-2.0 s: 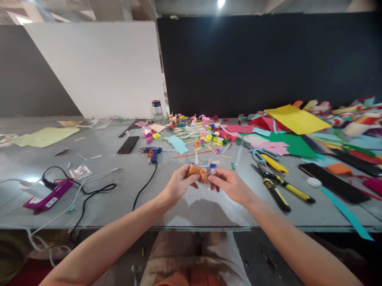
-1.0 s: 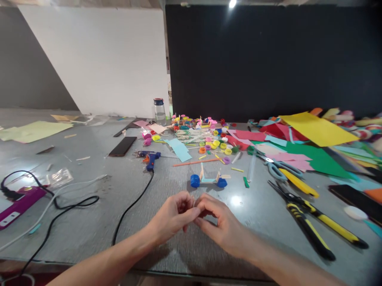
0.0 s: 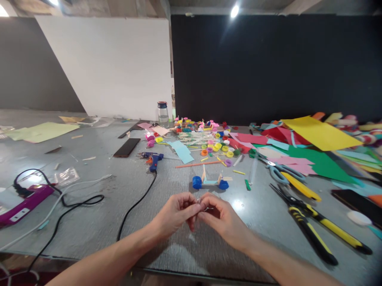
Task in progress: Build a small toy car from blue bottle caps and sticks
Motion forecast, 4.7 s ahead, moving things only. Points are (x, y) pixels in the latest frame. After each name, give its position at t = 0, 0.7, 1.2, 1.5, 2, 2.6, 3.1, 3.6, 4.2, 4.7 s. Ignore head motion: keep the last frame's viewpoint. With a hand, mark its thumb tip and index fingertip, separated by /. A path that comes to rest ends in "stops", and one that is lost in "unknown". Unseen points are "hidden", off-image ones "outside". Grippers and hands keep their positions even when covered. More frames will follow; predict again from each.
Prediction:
small plastic bag of orange clay: (198, 204) (199, 204) (198, 205) (200, 206) (201, 207) (199, 208) (201, 209) (200, 211) stops
left hand: (206, 205)/(198, 212) (207, 205)/(199, 213) (208, 208)/(199, 213) (208, 211)/(199, 213) (202, 214)/(199, 218) (195, 215)/(196, 219) (202, 218)/(204, 208) (196, 218)/(198, 212) (195, 217)/(195, 219) (194, 217)/(195, 215)
right hand: (197, 213)/(201, 217) (198, 211)/(201, 216) (199, 208)/(202, 218) (201, 211)/(203, 219) (202, 212)/(206, 220) (208, 216)/(208, 221) (213, 206)/(215, 211) (211, 206)/(209, 210) (208, 208)/(202, 204) (208, 217)/(196, 204)

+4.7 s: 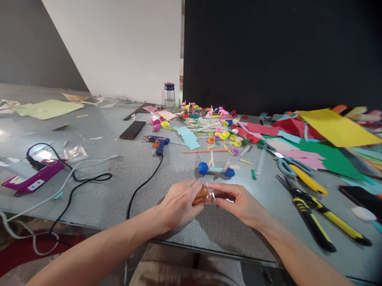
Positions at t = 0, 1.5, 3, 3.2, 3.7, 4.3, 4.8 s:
small plastic bag of orange clay: (204, 195) (207, 194) (202, 190) (202, 190) (200, 188) (197, 183) (199, 180)
orange clay piece: hidden hidden hidden hidden (218, 187) (250, 166) (247, 184)
left hand: (199, 199)/(199, 197) (198, 198)/(201, 198) (202, 193)/(202, 188) (202, 194)/(203, 189) (200, 197)/(204, 188) (199, 191)/(202, 183) (207, 183)/(205, 186)
right hand: (213, 200)/(202, 187) (213, 192)/(206, 192) (207, 199)/(204, 195) (205, 203)/(202, 199) (214, 194)/(216, 193) (253, 170)/(248, 165) (252, 178)/(248, 175)

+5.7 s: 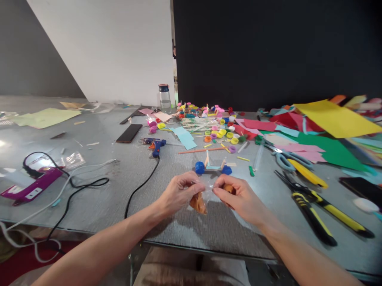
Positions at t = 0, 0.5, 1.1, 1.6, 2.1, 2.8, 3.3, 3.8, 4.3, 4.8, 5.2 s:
small plastic bag of orange clay: (199, 201) (200, 203) (189, 164) (179, 144) stops
orange clay piece: (229, 189) (222, 193) (224, 174) (246, 178) (239, 182) hidden hidden hidden (223, 231) (250, 265) (243, 269)
left hand: (206, 185)/(201, 193) (209, 192)/(205, 198) (188, 150)/(190, 155) (213, 150)/(212, 146) (250, 189)/(243, 187) (205, 168)/(229, 170) (155, 261)/(213, 185) (163, 285)/(220, 212) (204, 205)/(223, 220) outside/(255, 246) outside/(247, 262)
right hand: (212, 188)/(218, 196) (209, 194)/(216, 202) (224, 174)/(218, 178) (248, 160)/(235, 159) (252, 183)/(225, 158) (208, 216)/(208, 173) outside/(237, 205) unknown

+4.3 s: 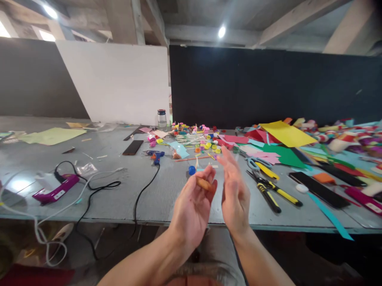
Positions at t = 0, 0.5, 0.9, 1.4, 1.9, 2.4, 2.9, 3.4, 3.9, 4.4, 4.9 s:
orange clay piece: (204, 184) (215, 194) (214, 200) (225, 207) hidden hidden hidden (202, 194) stops
orange clay piece: hidden hidden hidden hidden (196, 191) (200, 196) (204, 200) (198, 204) (189, 197) (183, 196) hidden
orange clay piece: hidden hidden hidden hidden hidden hidden hidden (206, 202) (211, 193) stops
left hand: (195, 176)/(203, 176) (216, 196)/(217, 185) (215, 204)/(215, 195) (211, 199)/(210, 198) (195, 189)/(195, 190) (197, 190)/(196, 204) (202, 196)/(200, 197) (202, 199)/(197, 204) (191, 193)/(194, 190) (185, 190)/(186, 190) (190, 184)/(188, 192)
right hand: (229, 179)/(221, 158) (219, 201)/(217, 194) (218, 206)/(217, 201) (225, 207)/(227, 206) (214, 189)/(213, 190) (204, 201)/(202, 185) (203, 202)/(200, 198) (204, 205)/(204, 206) (216, 192)/(213, 190) (212, 188)/(208, 187) (212, 186)/(209, 187)

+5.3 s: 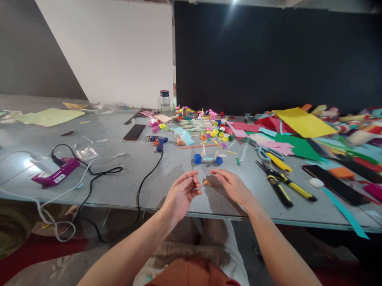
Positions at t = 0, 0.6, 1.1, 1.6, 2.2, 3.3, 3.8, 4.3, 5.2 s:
left hand: (196, 178)/(197, 173) (189, 176)/(189, 163) (177, 162)/(193, 153) (180, 158)/(191, 151) (194, 170)/(195, 163) (184, 164)/(186, 156) (194, 169)/(212, 163) unknown
right hand: (216, 175)/(210, 173) (162, 221)/(169, 170) (167, 189)/(180, 147) (167, 187)/(177, 149) (218, 180)/(215, 179) (223, 177)/(217, 175) (204, 187)/(198, 165) (186, 199)/(188, 164) (197, 166)/(196, 153)

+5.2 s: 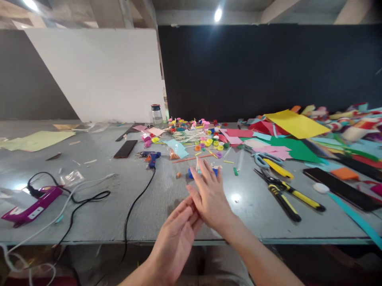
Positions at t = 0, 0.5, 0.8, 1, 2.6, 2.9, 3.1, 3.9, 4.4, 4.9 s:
orange clay piece: (203, 201) (203, 201) (210, 197) (206, 200) hidden hidden hidden (203, 216) hidden hidden
left hand: (192, 203)/(198, 194) (182, 183)/(179, 186) (177, 186)/(179, 178) (179, 188)/(177, 186) (179, 189)/(188, 175) (180, 190)/(200, 178) (178, 190)/(206, 181) (192, 195)/(211, 187) (191, 203)/(204, 183) (191, 194)/(213, 184)
right hand: (190, 185)/(189, 169) (204, 203)/(202, 205) (208, 199)/(205, 191) (205, 202)/(204, 203) (163, 248)/(174, 188) (169, 235)/(180, 177) (166, 235)/(178, 176) (224, 183)/(202, 166) unknown

